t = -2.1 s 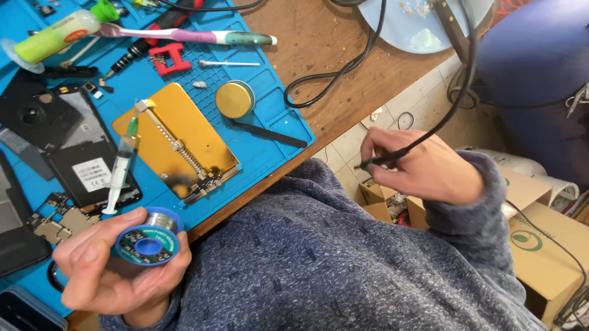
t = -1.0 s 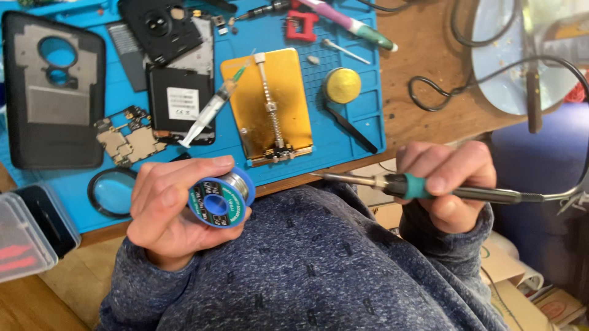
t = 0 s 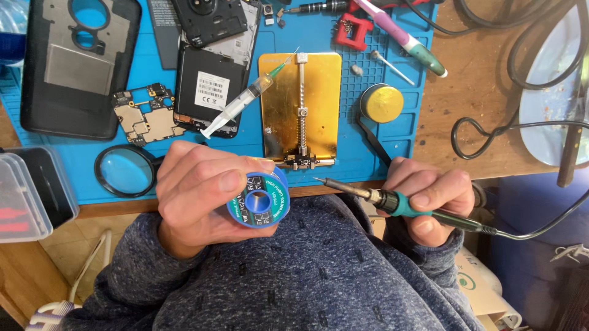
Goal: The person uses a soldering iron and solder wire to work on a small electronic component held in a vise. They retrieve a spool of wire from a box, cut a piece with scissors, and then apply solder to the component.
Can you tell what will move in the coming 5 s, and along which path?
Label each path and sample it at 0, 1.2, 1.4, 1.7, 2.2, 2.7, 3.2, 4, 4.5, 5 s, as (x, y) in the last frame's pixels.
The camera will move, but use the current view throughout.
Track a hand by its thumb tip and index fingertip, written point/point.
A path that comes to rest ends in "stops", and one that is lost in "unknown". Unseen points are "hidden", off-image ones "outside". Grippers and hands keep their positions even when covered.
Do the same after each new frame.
soldering iron with green grip: (410, 207) (403, 204) (406, 204) (402, 202) (400, 202) (398, 204) (432, 206) (427, 197) (431, 202) (435, 200)
blue solder wire spool: (259, 198) (262, 194) (264, 190) (263, 189) (263, 186) (263, 185) (214, 195) (231, 188) (226, 180) (232, 185)
left hand: (281, 218)/(241, 176) (289, 214)/(252, 169) (291, 210)/(253, 165) (290, 211)/(254, 164) (294, 203)/(253, 162) (291, 200)/(255, 161) (254, 208)/(211, 174) (246, 199)/(235, 168) (249, 198)/(238, 155) (243, 185)/(240, 161)
right hand: (419, 221)/(422, 203) (411, 218)/(412, 200) (414, 218)/(415, 199) (411, 217)/(412, 198) (408, 216)/(409, 199) (406, 218)/(408, 200) (411, 215)/(439, 202) (418, 210)/(439, 195) (406, 201)/(437, 195) (425, 207)/(445, 191)

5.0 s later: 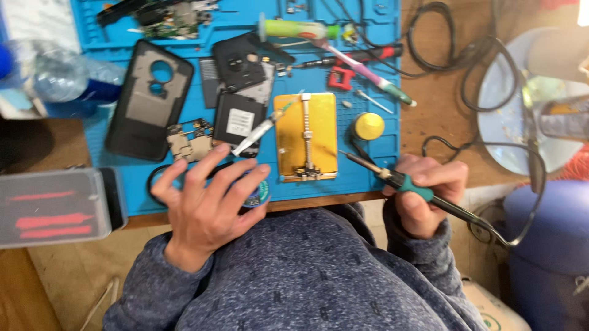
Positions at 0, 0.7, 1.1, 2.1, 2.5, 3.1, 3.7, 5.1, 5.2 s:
soldering iron with green grip: (416, 189) (402, 191) (411, 194) (418, 197) (405, 196) (399, 194) stops
blue solder wire spool: (255, 193) (253, 180) stops
left hand: (266, 186)/(265, 166) (274, 259)/(284, 221) (266, 250)/(288, 216) (272, 197)/(289, 208) (280, 205)/(288, 201) (279, 197)/(289, 193) stops
right hand: (408, 195)/(423, 183) (389, 194)/(415, 186) (399, 198)/(420, 188) (415, 198)/(419, 188) (402, 200)/(410, 187) (392, 199)/(405, 188) (390, 201)/(405, 189) stops

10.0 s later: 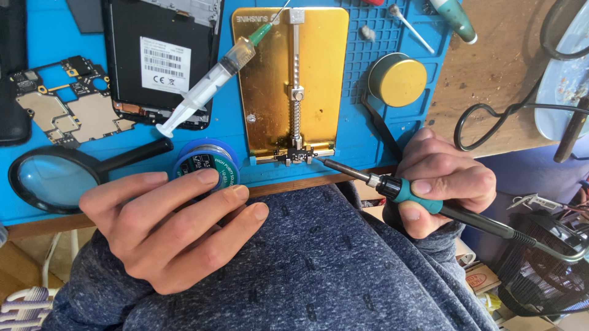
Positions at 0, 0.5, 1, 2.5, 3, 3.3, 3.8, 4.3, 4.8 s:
soldering iron with green grip: (419, 197) (456, 217) (461, 229) (416, 167) (412, 155) (411, 148) (402, 125) (401, 113) (407, 124)
left hand: (256, 217)/(269, 208) (242, 266)/(255, 251) unknown
right hand: (408, 207)/(429, 189) (455, 237)/(469, 209) (460, 251)/(473, 224) (432, 181)/(430, 161) (451, 167)/(430, 148) (451, 160)/(431, 140) (426, 135)/(423, 127) (413, 119)/(413, 122) (434, 140)/(428, 117)

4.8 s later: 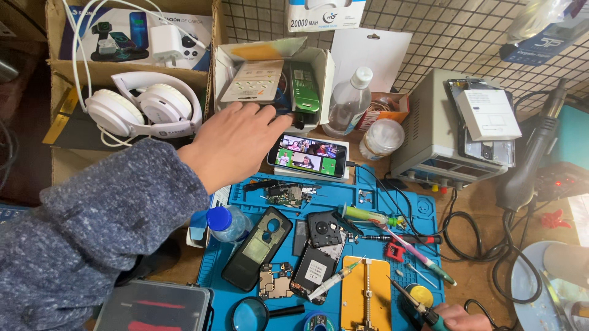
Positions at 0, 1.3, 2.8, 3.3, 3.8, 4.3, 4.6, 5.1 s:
soldering iron with green grip: (438, 323) (444, 329) outside outside outside outside outside outside
small red and white spool of desoldering wick: hidden hidden (334, 263) outside outside outside outside outside
open white cardboard box: (273, 88) (282, 94) (298, 153) stops
perforated metal stencil sheet: (253, 81) (275, 57) hidden hidden hidden hidden hidden hidden
left hand: (254, 140)/(283, 123) (283, 95)/(274, 108) (331, 271)/(325, 266) outside outside outside outside outside
right hand: outside/(450, 320) outside/(454, 325) outside outside outside outside outside outside

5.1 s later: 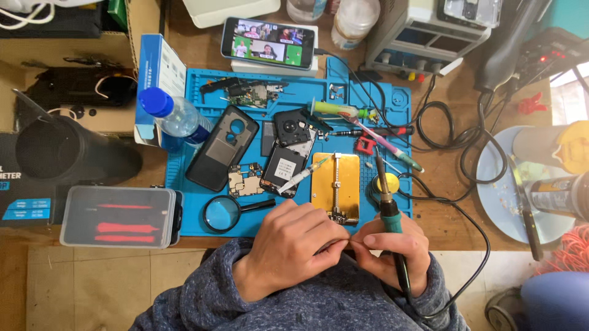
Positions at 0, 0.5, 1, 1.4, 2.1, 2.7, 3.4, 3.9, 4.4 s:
soldering iron with green grip: (393, 224) (416, 202) (412, 188) (402, 200) (420, 187) (416, 180) (410, 180) (412, 176) (416, 176)
small red and white spool of desoldering wick: (331, 228) (331, 206) (351, 203) (344, 217) (364, 192) (362, 188) stops
open white cardboard box: (230, 11) (230, 11) (230, 11) (230, 11) outside outside outside outside outside
left hand: (345, 232)/(340, 239) (328, 188)/(320, 185) (343, 202)/(339, 161) (282, 183)/(302, 135) outside outside (217, 4)/(206, 1) outside outside
right hand: (352, 244)/(371, 241) (366, 233)/(400, 221) (359, 221)/(395, 205) (352, 222)/(382, 218) (369, 198)/(403, 197) (369, 196)/(396, 189) (387, 191)/(371, 182) (384, 205)/(388, 179) (372, 193)/(399, 180)

